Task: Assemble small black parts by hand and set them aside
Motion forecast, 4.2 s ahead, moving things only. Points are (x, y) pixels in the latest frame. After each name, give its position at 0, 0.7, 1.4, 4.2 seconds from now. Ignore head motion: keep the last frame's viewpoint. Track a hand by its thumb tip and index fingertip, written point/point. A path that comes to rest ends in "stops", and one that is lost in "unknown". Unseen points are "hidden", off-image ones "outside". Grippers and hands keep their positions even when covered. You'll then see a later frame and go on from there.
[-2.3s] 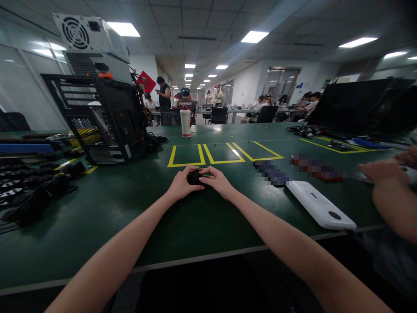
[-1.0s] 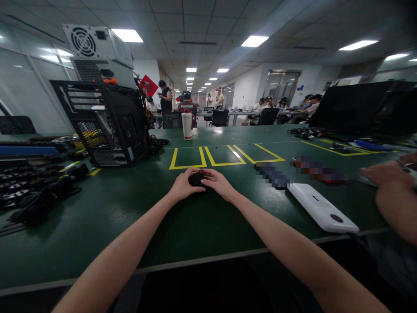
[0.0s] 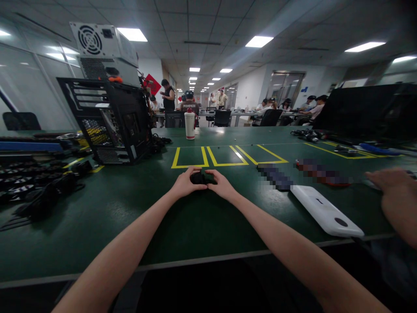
black computer mouse: (201, 178) (200, 181) (190, 244) hidden
left hand: (206, 188)/(202, 170) (204, 182)/(204, 172) (192, 260)/(200, 222) unknown
right hand: (208, 185)/(205, 172) (206, 185)/(206, 178) (196, 278)/(198, 220) (246, 218)/(255, 225)

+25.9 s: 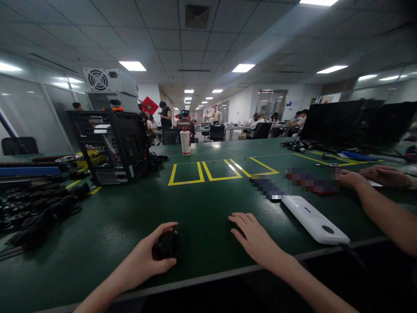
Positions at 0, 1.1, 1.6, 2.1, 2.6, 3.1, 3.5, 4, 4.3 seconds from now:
black computer mouse: (166, 244) (85, 278) (92, 267) (98, 257) (192, 195) (192, 195) (194, 193) (194, 195) (194, 196)
left hand: (173, 259)/(177, 224) (86, 287)/(97, 254) unknown
right hand: (234, 229)/(226, 219) (73, 308)/(105, 248) (224, 211)/(221, 206) (220, 214)/(217, 209) (193, 193)/(191, 192) (198, 193)/(195, 190) (199, 196)/(196, 186) (200, 197)/(197, 189) (200, 195)/(199, 191)

